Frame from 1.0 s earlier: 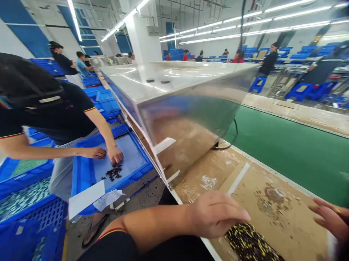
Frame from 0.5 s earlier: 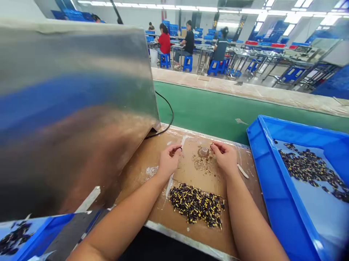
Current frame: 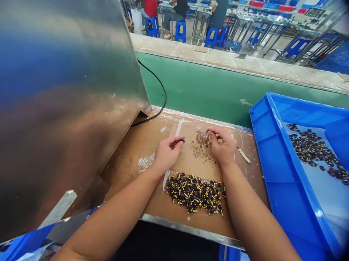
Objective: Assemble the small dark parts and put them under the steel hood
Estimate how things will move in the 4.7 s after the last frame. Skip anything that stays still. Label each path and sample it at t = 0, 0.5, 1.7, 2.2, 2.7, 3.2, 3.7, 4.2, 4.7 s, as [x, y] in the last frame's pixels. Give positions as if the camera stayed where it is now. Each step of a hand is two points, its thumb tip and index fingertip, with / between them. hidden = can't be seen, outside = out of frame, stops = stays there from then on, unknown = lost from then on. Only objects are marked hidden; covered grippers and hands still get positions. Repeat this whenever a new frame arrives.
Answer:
small dark oval part: [182, 141] [184, 141] [183, 142] [183, 142] [183, 143] [184, 143] [183, 141] [183, 140] [189, 146]
small dark part with yellow pegs: [208, 132] [205, 133] [206, 133] [206, 133] [206, 134] [205, 134] [235, 126] [220, 136] [202, 152]
left hand: [183, 143]/[185, 138] [183, 144]/[186, 139] [183, 143]/[186, 139] [183, 143]/[186, 140] [183, 144]/[186, 140] [183, 144]/[186, 140] [183, 143]/[185, 138] [182, 141]/[185, 138] [191, 147]/[189, 142]
right hand: [211, 133]/[208, 130] [208, 134]/[206, 131] [209, 135]/[208, 132] [209, 135]/[208, 132] [209, 135]/[207, 132] [208, 135]/[207, 132] [228, 130]/[227, 124] [221, 138]/[222, 136] [205, 150]/[205, 146]

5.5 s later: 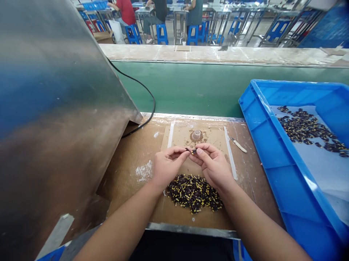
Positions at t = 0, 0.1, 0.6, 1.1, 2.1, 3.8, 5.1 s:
left hand: [189, 153]/[189, 151] [189, 152]/[187, 151] [186, 150]/[186, 147] [185, 149]/[184, 149] [186, 152]/[185, 151] [195, 160]/[192, 155] unknown
right hand: [198, 149]/[198, 148] [198, 150]/[198, 148] [198, 151]/[197, 150] [199, 152]/[198, 149] [194, 159]/[190, 152] [192, 161]/[187, 157] [271, 241]/[272, 246]

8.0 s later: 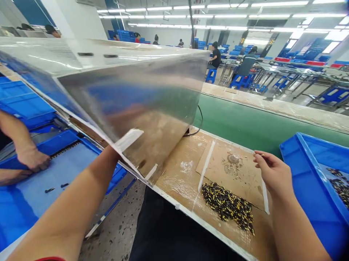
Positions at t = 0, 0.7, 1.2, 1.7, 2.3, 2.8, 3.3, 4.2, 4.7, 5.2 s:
small dark oval part: hidden hidden [229, 152] [217, 153] [217, 154] [218, 153] [223, 154] [227, 159] [227, 157] [230, 160]
small dark part with yellow pegs: [255, 153] [242, 152] [240, 153] [238, 153] [238, 153] [247, 149] [249, 158] [238, 165] stops
right hand: [255, 154]/[254, 152] [245, 154]/[241, 151] [243, 154]/[239, 151] [241, 154]/[237, 151] [241, 155]/[237, 151] [252, 153]/[248, 148] [253, 157]/[250, 156] [241, 163]/[237, 164] [238, 164]/[236, 160] [239, 167]/[238, 162]

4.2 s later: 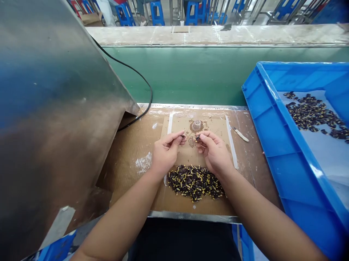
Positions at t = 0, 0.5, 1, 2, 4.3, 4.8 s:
small dark part with yellow pegs: [198, 138] [192, 137] [191, 141] [190, 142] hidden hidden
left hand: [183, 137]/[184, 132] [184, 137]/[182, 134] [185, 140]/[184, 138] [188, 143]/[185, 139] unknown
right hand: [200, 135]/[197, 137] [194, 141]/[192, 135] [196, 145]/[192, 139] [196, 145]/[190, 142] [269, 228]/[267, 223] [273, 231]/[265, 221]

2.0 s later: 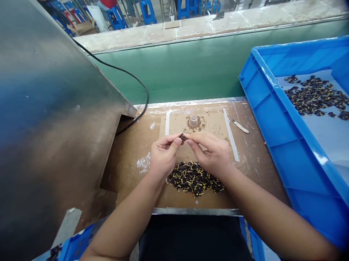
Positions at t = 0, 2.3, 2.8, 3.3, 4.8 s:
right hand: [190, 141]/[184, 138] [278, 219]/[275, 214] [283, 222]/[273, 212] [286, 223]/[277, 216] unknown

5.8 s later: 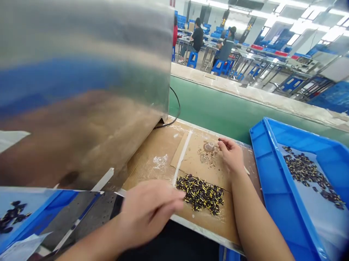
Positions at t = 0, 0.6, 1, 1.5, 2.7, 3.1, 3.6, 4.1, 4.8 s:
small dark part with yellow pegs: [220, 140] [220, 144] [217, 141] [213, 141] [218, 138] [218, 140] [214, 153] [211, 153] [207, 155]
left hand: [189, 192]/[192, 190] [201, 146]/[198, 150] [198, 148]/[199, 147] [197, 148]/[199, 144] [198, 148]/[199, 145] [197, 148]/[198, 144] [201, 149]/[200, 147] [205, 153]/[203, 151] [204, 153]/[203, 152]
right hand: [219, 142]/[218, 139] [221, 146]/[218, 144] [220, 141]/[216, 139] [217, 142]/[213, 140] [222, 142]/[219, 138] [225, 143]/[222, 139] [218, 150]/[215, 147] [212, 156]/[211, 153] [209, 159]/[208, 155]

